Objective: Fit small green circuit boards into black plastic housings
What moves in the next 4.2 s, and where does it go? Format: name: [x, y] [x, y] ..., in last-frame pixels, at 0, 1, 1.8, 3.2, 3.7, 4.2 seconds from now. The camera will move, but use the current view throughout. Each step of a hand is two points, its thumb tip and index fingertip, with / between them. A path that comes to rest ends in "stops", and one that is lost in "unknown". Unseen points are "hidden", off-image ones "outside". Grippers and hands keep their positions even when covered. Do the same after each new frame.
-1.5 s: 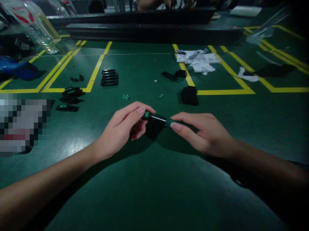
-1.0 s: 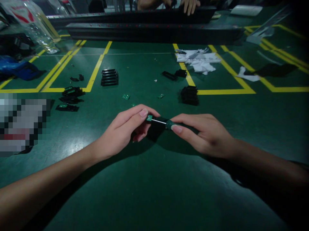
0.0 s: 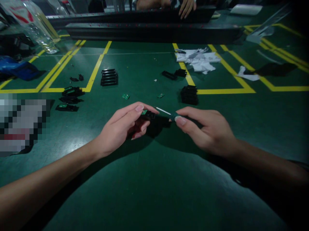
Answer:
green-handled screwdriver: [176, 117] [179, 105] stops
black plastic housing: [151, 116] [156, 128] [156, 128] [153, 120] [152, 122] [155, 126]
small green circuit board: [144, 112] [157, 129] [162, 128] [171, 119] [169, 123] [166, 126]
left hand: [145, 106]/[157, 114] [159, 124]/[163, 131] [163, 136]/[170, 129] [154, 127]/[165, 115] [157, 129]/[166, 118] [161, 134]/[168, 121]
right hand: [174, 119]/[171, 122] [161, 135]/[160, 131] [166, 132]/[165, 128] [173, 125]/[174, 119] [171, 128]/[171, 122] [169, 131]/[168, 126]

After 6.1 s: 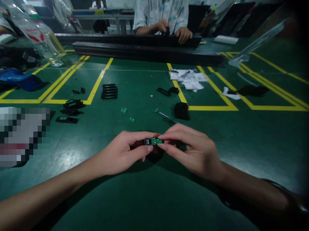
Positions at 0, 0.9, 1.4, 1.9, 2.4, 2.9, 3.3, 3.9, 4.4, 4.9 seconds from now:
small green circuit board: [157, 141] [155, 144] [155, 142] [154, 139] [153, 139] [155, 141] [156, 149] [160, 148] [158, 151] [157, 151]
left hand: [155, 147]/[163, 137] [153, 147]/[162, 135] [154, 147]/[164, 136] [154, 144]/[162, 131] [153, 144]/[161, 131] [156, 152]/[162, 129] [159, 159]/[165, 135] [160, 159]/[159, 137] [161, 162]/[161, 140] [162, 161]/[161, 140]
right hand: [162, 145]/[158, 140] [161, 148]/[157, 141] [162, 148]/[155, 141] [160, 147]/[159, 141] [161, 146]/[159, 141] [162, 142]/[160, 140] [160, 146]/[159, 144] [160, 146]/[164, 145] [159, 149]/[162, 147] [159, 150]/[162, 150]

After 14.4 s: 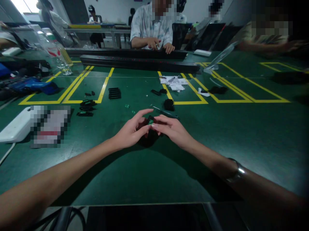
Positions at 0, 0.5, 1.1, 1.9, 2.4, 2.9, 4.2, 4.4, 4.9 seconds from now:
black plastic housing: [150, 121] [145, 119] [148, 123] [147, 128] stops
small green circuit board: [151, 123] hidden hidden [148, 129] stops
left hand: [151, 128]/[154, 111] [150, 126]/[149, 109] [146, 134]/[150, 120] [149, 137]/[150, 126] [150, 137]/[150, 126] [149, 138]/[149, 127] [151, 136]/[150, 126] stops
right hand: [152, 125]/[149, 126] [144, 123]/[142, 126] [145, 129]/[142, 128] [151, 120]/[150, 132] [148, 122]/[148, 133] [148, 123]/[149, 133] [148, 122]/[152, 132] stops

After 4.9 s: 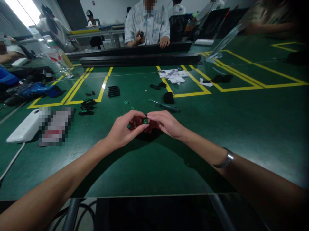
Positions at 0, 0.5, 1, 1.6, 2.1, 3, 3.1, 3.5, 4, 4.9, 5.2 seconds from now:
left hand: [147, 128]/[145, 118] [147, 129]/[146, 118] [148, 129]/[146, 119] [147, 129]/[146, 119] [147, 128]/[146, 120] [149, 131]/[150, 120] stops
right hand: [147, 116]/[148, 124] [148, 121]/[148, 125] [147, 120]/[150, 124] [147, 121]/[148, 124] [143, 124]/[144, 125] [140, 128]/[145, 131] [140, 129]/[143, 131] stops

